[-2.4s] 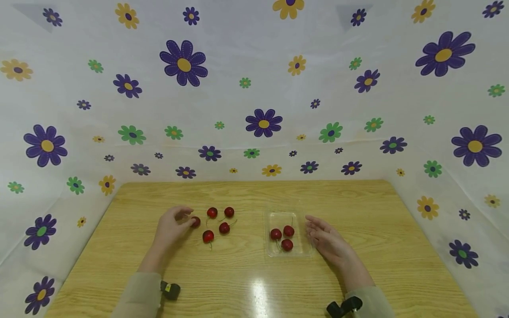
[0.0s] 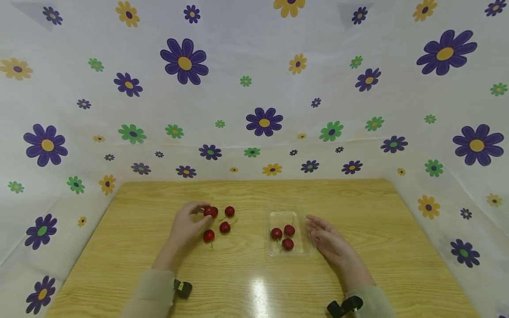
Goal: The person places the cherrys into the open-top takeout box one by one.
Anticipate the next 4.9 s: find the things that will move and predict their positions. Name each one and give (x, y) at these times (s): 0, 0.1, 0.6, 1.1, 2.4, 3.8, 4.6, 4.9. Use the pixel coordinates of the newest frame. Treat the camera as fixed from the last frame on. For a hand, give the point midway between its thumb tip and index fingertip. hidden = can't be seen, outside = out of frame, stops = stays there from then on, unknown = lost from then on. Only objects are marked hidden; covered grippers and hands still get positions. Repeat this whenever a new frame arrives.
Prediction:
red cherry: (208, 211) (211, 211) (222, 209) (236, 209) (273, 217) (283, 227) (279, 223) (279, 222)
left hand: (214, 209) (216, 209) (227, 207) (239, 207) (276, 214) (286, 226) (284, 222) (279, 219)

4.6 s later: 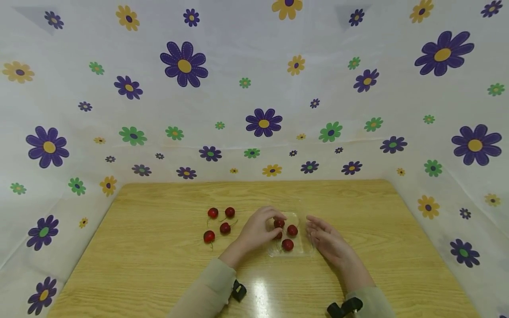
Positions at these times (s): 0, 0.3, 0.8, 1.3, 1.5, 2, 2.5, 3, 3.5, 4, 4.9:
left hand: (284, 222) (279, 220) (264, 214) (246, 213) (240, 213) (227, 213) (219, 216) (212, 221) (213, 228) (215, 233) (214, 233)

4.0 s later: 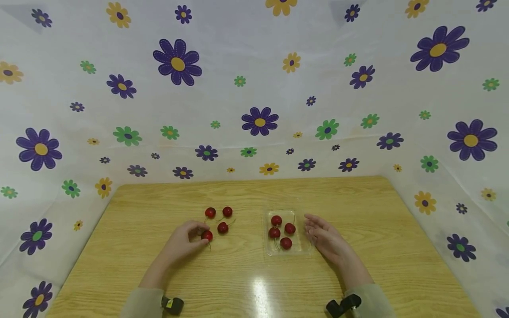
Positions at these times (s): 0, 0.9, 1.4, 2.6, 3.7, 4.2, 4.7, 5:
red cherry: (207, 237) (206, 236) (208, 232) (230, 228) (257, 224) (272, 223) (283, 227) (286, 229)
left hand: (212, 233) (211, 233) (212, 230) (235, 225) (260, 221) (275, 221) (284, 225) (287, 227)

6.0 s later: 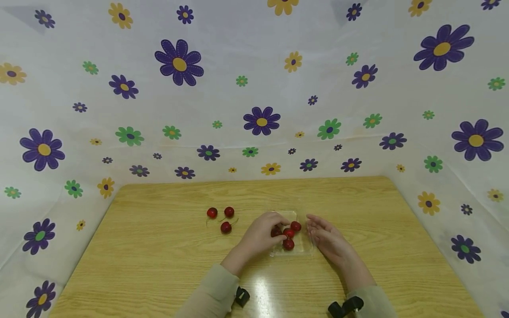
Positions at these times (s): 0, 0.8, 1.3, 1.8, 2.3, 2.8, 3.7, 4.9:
left hand: (288, 228) (285, 224) (271, 219) (255, 214) (240, 212) (230, 209) (218, 206) (216, 209)

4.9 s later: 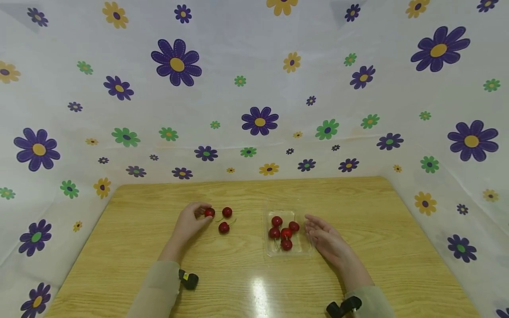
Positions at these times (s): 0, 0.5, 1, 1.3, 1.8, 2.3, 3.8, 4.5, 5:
red cherry: (209, 213) (209, 212) (215, 210) (218, 210) (227, 209) (237, 211) (277, 213) (284, 221) (284, 223)
left hand: (214, 210) (214, 209) (220, 209) (223, 208) (231, 207) (241, 209) (279, 212) (286, 219) (287, 222)

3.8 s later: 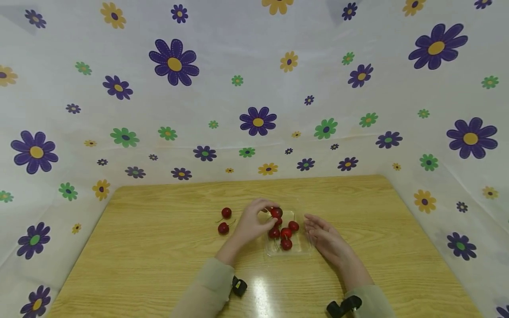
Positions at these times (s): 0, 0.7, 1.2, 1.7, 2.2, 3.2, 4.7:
red cherry: (276, 213) (283, 221) stops
left hand: (279, 211) (286, 219) (286, 222) (286, 221) (286, 219) (270, 214) (238, 207)

